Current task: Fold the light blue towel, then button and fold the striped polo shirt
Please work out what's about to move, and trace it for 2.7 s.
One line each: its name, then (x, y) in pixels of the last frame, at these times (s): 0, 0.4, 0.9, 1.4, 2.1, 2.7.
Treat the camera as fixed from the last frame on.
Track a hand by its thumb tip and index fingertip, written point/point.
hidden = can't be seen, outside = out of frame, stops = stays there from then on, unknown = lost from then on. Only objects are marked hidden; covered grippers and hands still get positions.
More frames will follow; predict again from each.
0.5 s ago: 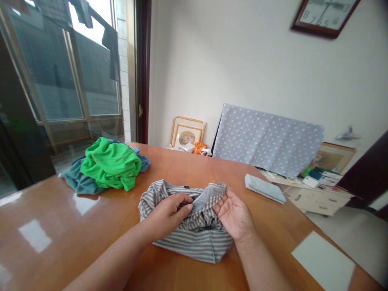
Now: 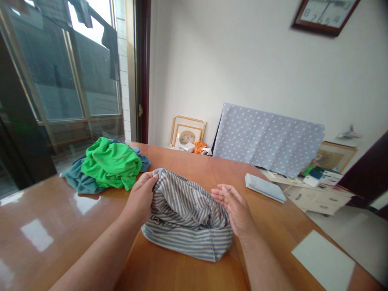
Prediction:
gray and white striped polo shirt: (187, 217) (185, 217) (194, 223) (186, 221) (188, 224) (195, 224)
right hand: (224, 188)/(218, 188) (207, 206)/(207, 209) (224, 191)/(223, 195) (215, 197)/(213, 211) (216, 196)/(217, 200) (222, 191)/(217, 192)

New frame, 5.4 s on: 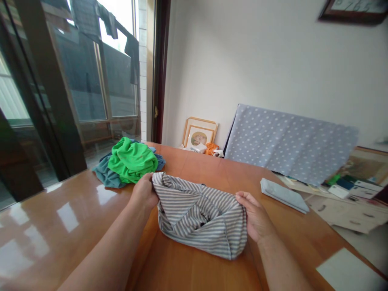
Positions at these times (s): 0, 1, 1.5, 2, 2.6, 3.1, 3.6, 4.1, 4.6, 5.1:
gray and white striped polo shirt: (201, 217) (205, 212) (199, 207) (192, 201) (207, 207) (212, 212) (219, 218) (207, 222) (202, 223) (202, 224)
left hand: (159, 175)/(159, 172) (193, 212)/(199, 201) (185, 178)/(182, 187) (178, 177)/(181, 177) (181, 180)/(186, 184) (187, 186)/(185, 176) (206, 210)/(212, 200) (201, 196)/(199, 202) (207, 201)/(205, 204) (210, 206)/(208, 208)
right hand: (236, 197)/(238, 196) (243, 195)/(247, 193) (239, 192)/(238, 192) (209, 225)/(212, 196) (241, 193)/(238, 195) (244, 191)/(234, 192) unknown

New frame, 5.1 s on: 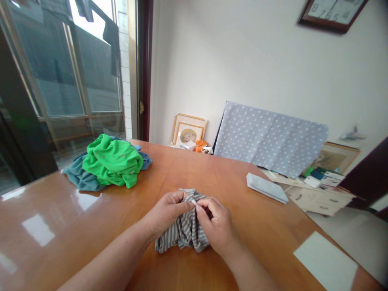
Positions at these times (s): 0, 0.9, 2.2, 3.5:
gray and white striped polo shirt: (188, 224) (189, 225) (186, 227) (186, 213)
left hand: (196, 205)/(194, 207) (196, 205)/(193, 209) (195, 200)/(195, 205) (180, 183)/(176, 175)
right hand: (200, 208)/(197, 210) (203, 206)/(201, 211) (195, 217)/(186, 212) (203, 209)/(200, 206)

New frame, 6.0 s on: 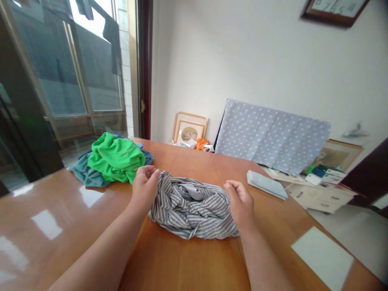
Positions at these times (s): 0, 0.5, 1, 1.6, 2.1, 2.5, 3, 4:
gray and white striped polo shirt: (193, 209) (195, 211) (200, 210) (198, 213) (199, 214) (206, 212) (192, 205) (184, 208)
left hand: (161, 170)/(155, 168) (179, 189)/(179, 182) (168, 201)/(175, 189) (171, 199)/(181, 191) (188, 218)/(193, 208) (187, 222)/(186, 222) (157, 179)/(157, 178) (158, 176)/(160, 176)
right hand: (228, 185)/(227, 183) (211, 190)/(211, 197) (253, 183)/(248, 183) (230, 188)/(231, 179) (220, 188)/(219, 187) (247, 182)/(249, 183) (246, 181)/(246, 182) (207, 225)/(204, 225)

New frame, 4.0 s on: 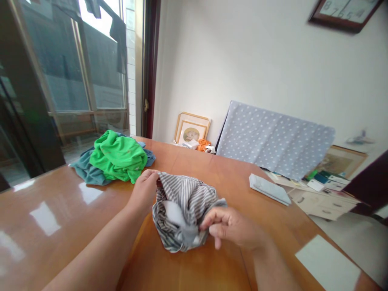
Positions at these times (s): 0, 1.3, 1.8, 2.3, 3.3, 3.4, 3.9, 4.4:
gray and white striped polo shirt: (186, 210) (190, 206) (192, 202) (192, 206) (199, 215) (200, 215) (199, 215) (196, 215)
left hand: (160, 177)/(162, 176) (156, 169)/(157, 174) (142, 167)/(143, 167) (144, 168)/(141, 166) (177, 193)/(173, 186) (177, 193)/(173, 186) (176, 189)/(171, 182) (175, 186)/(168, 179)
right hand: (210, 229)/(207, 229) (247, 186)/(246, 188) (258, 186)/(257, 186) (245, 186)/(245, 186) (249, 186)/(245, 191) (253, 186)/(248, 190) (251, 186)/(248, 191) (229, 195)/(231, 191)

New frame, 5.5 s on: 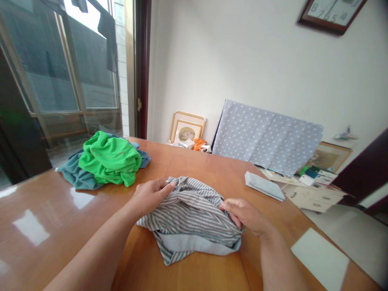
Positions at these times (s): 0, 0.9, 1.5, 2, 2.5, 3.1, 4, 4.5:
left hand: (175, 185)/(164, 198) (169, 196)/(168, 197) (153, 175)/(150, 177) (151, 174)/(150, 176) (171, 188)/(165, 195) (171, 185)/(166, 192) (167, 181)/(161, 189) (171, 191)/(165, 191)
right hand: (222, 203)/(220, 214) (224, 199)/(225, 204) (246, 185)/(248, 187) (247, 185)/(247, 186) (232, 188)/(226, 195) (234, 188)/(232, 192) (242, 184)/(239, 186) (222, 195)/(221, 194)

